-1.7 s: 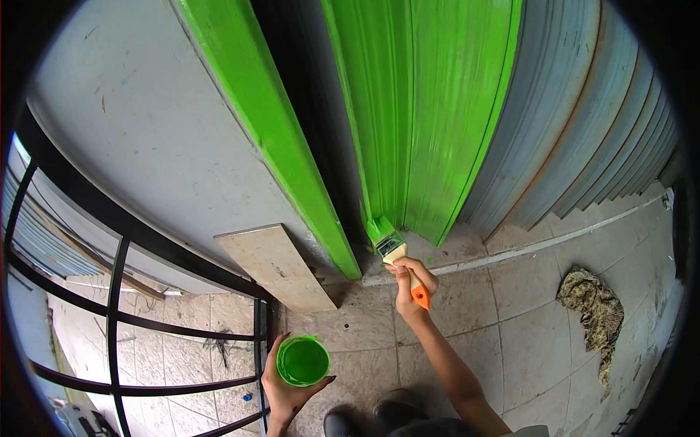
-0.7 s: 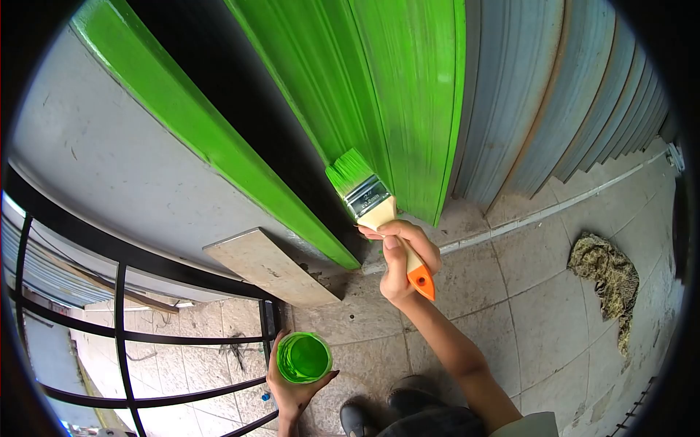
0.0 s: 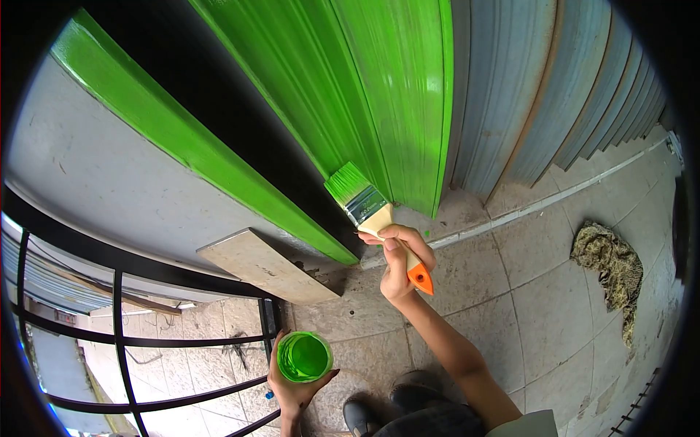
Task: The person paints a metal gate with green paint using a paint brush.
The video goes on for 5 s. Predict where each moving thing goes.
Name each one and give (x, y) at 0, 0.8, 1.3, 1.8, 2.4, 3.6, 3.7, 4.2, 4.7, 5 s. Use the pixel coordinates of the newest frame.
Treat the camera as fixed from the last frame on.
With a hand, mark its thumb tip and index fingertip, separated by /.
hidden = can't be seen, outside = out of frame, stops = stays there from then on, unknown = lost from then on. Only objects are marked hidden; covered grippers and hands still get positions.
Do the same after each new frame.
paint brush with orange-tipped wooden handle: (378, 223) (370, 201) (358, 189) (360, 207) (366, 198) (368, 156) (351, 68) (374, 172) (371, 182) outside
plastic jar of green paint: (304, 357) (301, 358) (290, 351) (275, 346) (209, 349) (256, 344) (258, 343) (263, 346) stops
left hand: (336, 371)/(284, 334) (335, 370)/(279, 333) (325, 366)/(269, 328) (310, 365)/(260, 324) (263, 392)/(203, 316) (310, 383)/(237, 305) (312, 383)/(243, 308) (314, 383)/(253, 314) stops
right hand: (388, 237)/(379, 231) (380, 216)/(370, 213) (368, 204)/(357, 200) (368, 215)/(360, 213) (374, 207)/(364, 206) (385, 157)/(369, 156) (380, 73)/(353, 75) (383, 165)/(367, 170) (374, 172)/(359, 180) outside

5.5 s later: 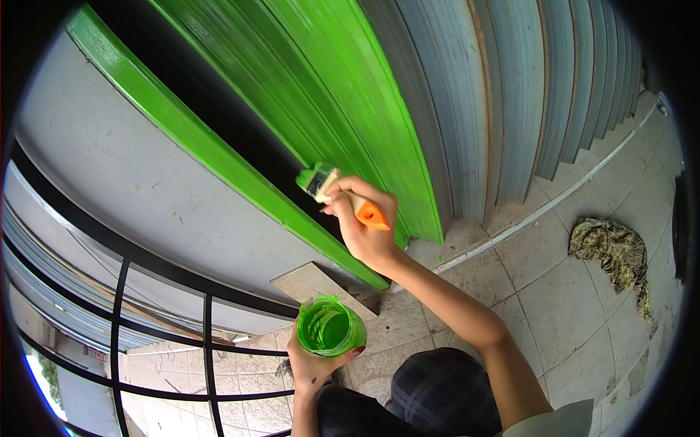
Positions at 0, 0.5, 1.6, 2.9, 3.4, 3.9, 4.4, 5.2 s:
paint brush with orange-tipped wooden handle: (337, 193) (371, 226) (359, 235) (378, 242) (327, 158) (280, 42) (252, 52) (297, 150)
left hand: (359, 348)/(321, 309) (360, 348)/(322, 309) (362, 347)/(324, 309) (364, 348)/(327, 310) (363, 346)/(328, 309) (361, 346)/(326, 309) (364, 344)/(326, 305) (355, 347)/(307, 301)
right hand: (336, 192)/(334, 197) (366, 218)/(362, 222) (365, 240)/(364, 239) (383, 248)/(386, 245) (334, 169)/(338, 171) (282, 65)/(285, 71) (258, 68)/(263, 74) (306, 152)/(304, 155)

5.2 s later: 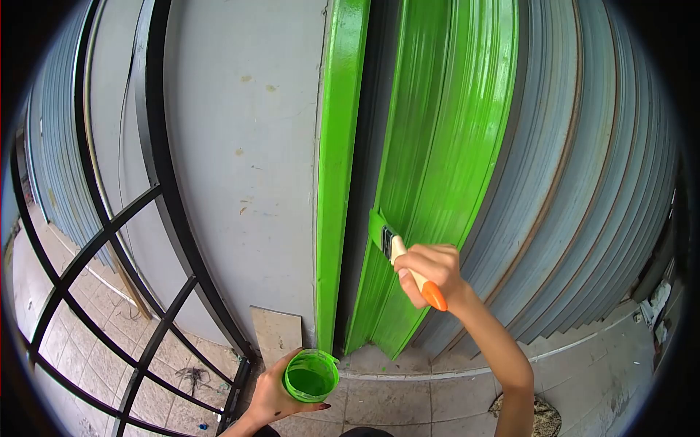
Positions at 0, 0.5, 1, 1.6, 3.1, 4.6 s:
paint brush with orange-tipped wooden handle: (402, 256) (405, 237) (414, 212) (425, 210) (456, 190) (454, 201)
right hand: (407, 262)/(406, 263) (411, 245)/(408, 247) (418, 223)/(415, 222) (426, 217)/(424, 218) (465, 179)/(453, 189) (464, 196)/(451, 199)

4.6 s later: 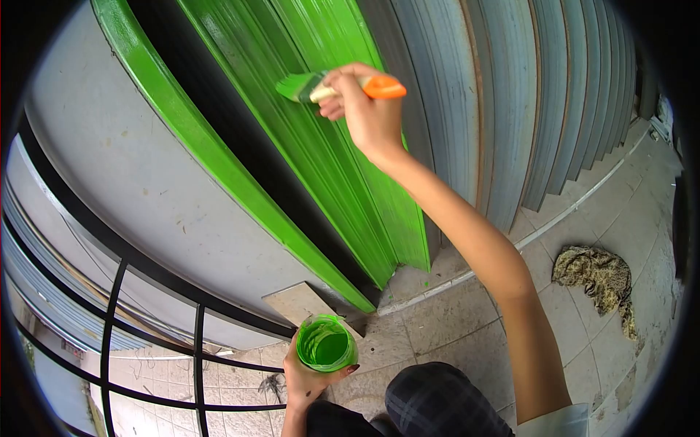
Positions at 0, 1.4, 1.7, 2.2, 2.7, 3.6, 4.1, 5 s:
paint brush with orange-tipped wooden handle: (331, 88) (328, 344) (322, 340) (326, 334) (322, 333) (348, 312) (355, 268) (324, 71)
plastic jar of green paint: (326, 344) (312, 342) (305, 341) (305, 341) (305, 341) (311, 331) (309, 294) (242, 260)
left hand: (355, 365)/(323, 329) (335, 352)/(293, 319) (326, 353)/(291, 320) unknown
right hand: (338, 77)/(327, 88) (327, 351)/(325, 343) (319, 347)/(321, 341) (314, 339)/(329, 334) (305, 337)/(326, 329) (356, 303)/(348, 309) (368, 265)/(358, 266) (344, 70)/(332, 69)

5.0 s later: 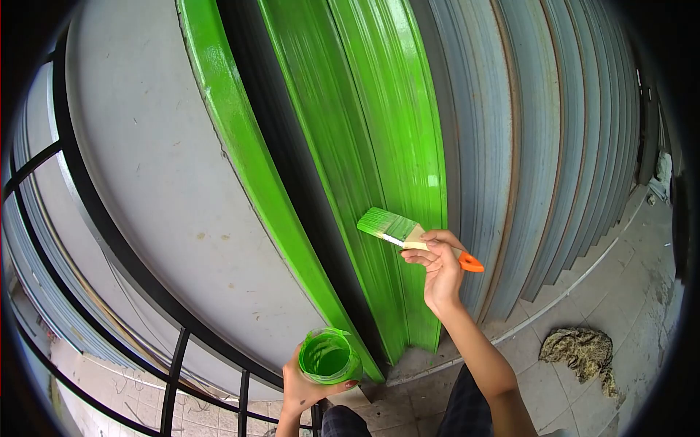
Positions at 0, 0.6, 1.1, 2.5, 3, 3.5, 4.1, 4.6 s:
paint brush with orange-tipped wooden handle: (417, 238) (399, 175) (394, 184) (412, 217) (417, 164) (404, 192) (394, 229) (407, 289)
plastic jar of green paint: (329, 358) (315, 387) (313, 398) (326, 408) (318, 414) stops
left hand: (354, 379)/(326, 341) (341, 406)/(310, 367) (336, 415)/(309, 383) (342, 425)/(315, 398) (335, 429)/(308, 401) (332, 431)/(304, 405) stops
right hand: (432, 243)/(422, 237) (414, 181)/(404, 181) (407, 181)/(396, 183) (424, 212)/(415, 214) (428, 163)/(417, 166) (414, 184)/(404, 191) (401, 219)/(390, 228) (407, 277)/(399, 284)

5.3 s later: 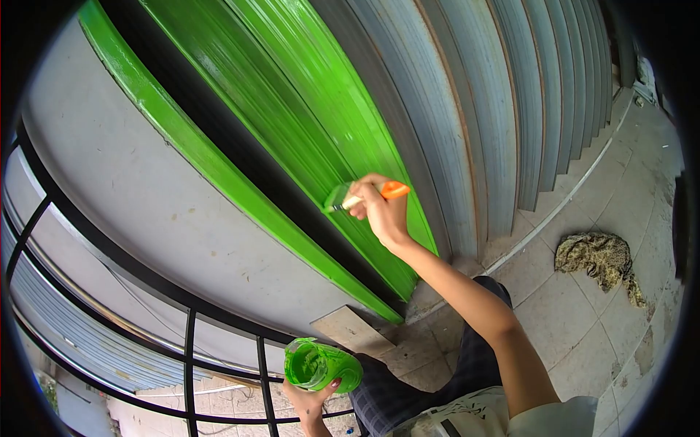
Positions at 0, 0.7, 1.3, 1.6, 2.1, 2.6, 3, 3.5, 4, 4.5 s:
paint brush with orange-tipped wooden handle: (359, 197) (336, 160) (377, 198) (294, 63) (274, 18) hidden hidden hidden hidden hidden
plastic jar of green paint: (320, 366) (318, 366) (319, 355) (296, 322) (116, 245) hidden hidden hidden hidden hidden
left hand: (336, 378)/(308, 358) (334, 379)/(308, 356) (337, 369)/(310, 345) (320, 345)/(286, 305) (105, 278)/(133, 229) unknown
right hand: (358, 184)/(352, 195) (336, 147)/(332, 159) (374, 180)/(369, 188) (306, 67)/(297, 75) (284, 16)/(272, 25) unknown

